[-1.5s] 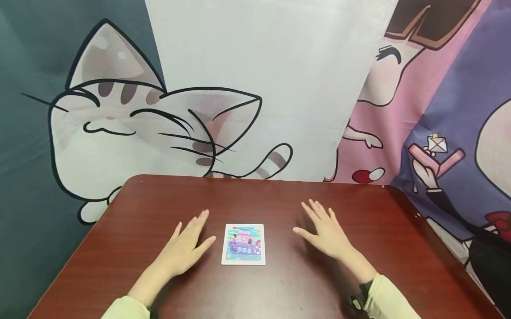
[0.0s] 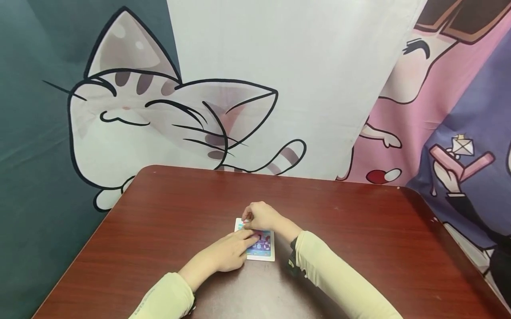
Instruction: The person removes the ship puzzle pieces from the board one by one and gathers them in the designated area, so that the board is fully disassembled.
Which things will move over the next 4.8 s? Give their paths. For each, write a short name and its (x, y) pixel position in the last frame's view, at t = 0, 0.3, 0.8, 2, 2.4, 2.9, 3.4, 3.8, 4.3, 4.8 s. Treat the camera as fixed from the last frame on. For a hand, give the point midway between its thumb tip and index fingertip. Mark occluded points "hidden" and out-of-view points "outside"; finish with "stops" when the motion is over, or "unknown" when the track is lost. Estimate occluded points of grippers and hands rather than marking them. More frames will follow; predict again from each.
turquoise and pink corner puzzle piece: (242, 225) (241, 225) (242, 226) (242, 225) (242, 225) (243, 223) (255, 221) (267, 224) (282, 225) (284, 226)
right hand: (243, 226) (242, 228) (242, 228) (242, 227) (242, 227) (243, 224) (252, 221) (264, 223) (280, 227) (282, 228)

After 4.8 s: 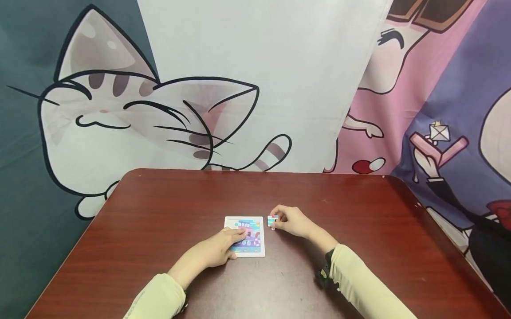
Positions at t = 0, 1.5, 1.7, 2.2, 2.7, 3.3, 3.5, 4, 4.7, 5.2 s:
right hand: (271, 223) (271, 217) (269, 217) (254, 217) (242, 222) (238, 227) stops

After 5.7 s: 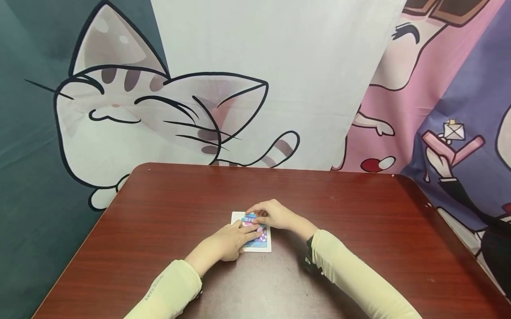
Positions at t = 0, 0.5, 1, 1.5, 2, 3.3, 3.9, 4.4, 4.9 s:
blue and pink edge puzzle piece with ship windows: (250, 218) (251, 216) (265, 215) (278, 216) (289, 219) (295, 219) stops
right hand: (249, 219) (250, 216) (263, 216) (277, 216) (289, 218) (297, 218) stops

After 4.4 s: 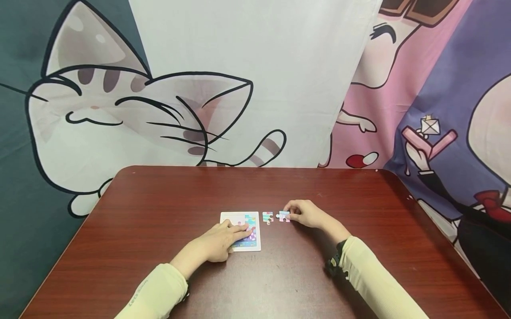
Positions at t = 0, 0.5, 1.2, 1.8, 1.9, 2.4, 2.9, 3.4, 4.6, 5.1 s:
right hand: (286, 216) (286, 216) (282, 211) (266, 215) (263, 216) (249, 220) (247, 224) (248, 225) (247, 220) (245, 221)

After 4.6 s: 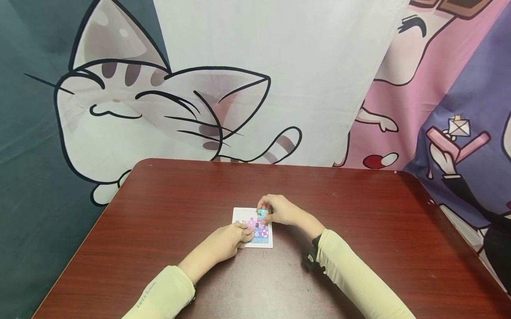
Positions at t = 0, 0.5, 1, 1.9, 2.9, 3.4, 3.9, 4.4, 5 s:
sky blue corner puzzle piece: (263, 214) (261, 215) (265, 212) (294, 215) (316, 219) stops
right hand: (260, 217) (258, 217) (261, 213) (292, 216) (313, 220) (314, 217) (314, 217) (314, 217) (315, 213)

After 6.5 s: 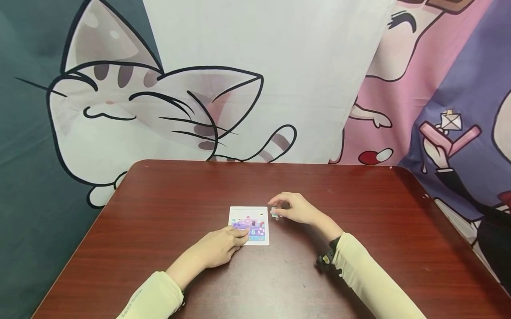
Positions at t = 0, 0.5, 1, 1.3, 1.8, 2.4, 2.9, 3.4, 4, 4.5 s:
purple and blue puzzle piece with ship bow: (238, 224) (238, 224) (238, 224) (238, 224) (235, 223) (235, 222) (235, 222) (235, 223) (237, 222) (242, 214)
right hand: (270, 209) (254, 211) (241, 216) (237, 219) (234, 224) (234, 225) (235, 223) (236, 223) (235, 222) (242, 213)

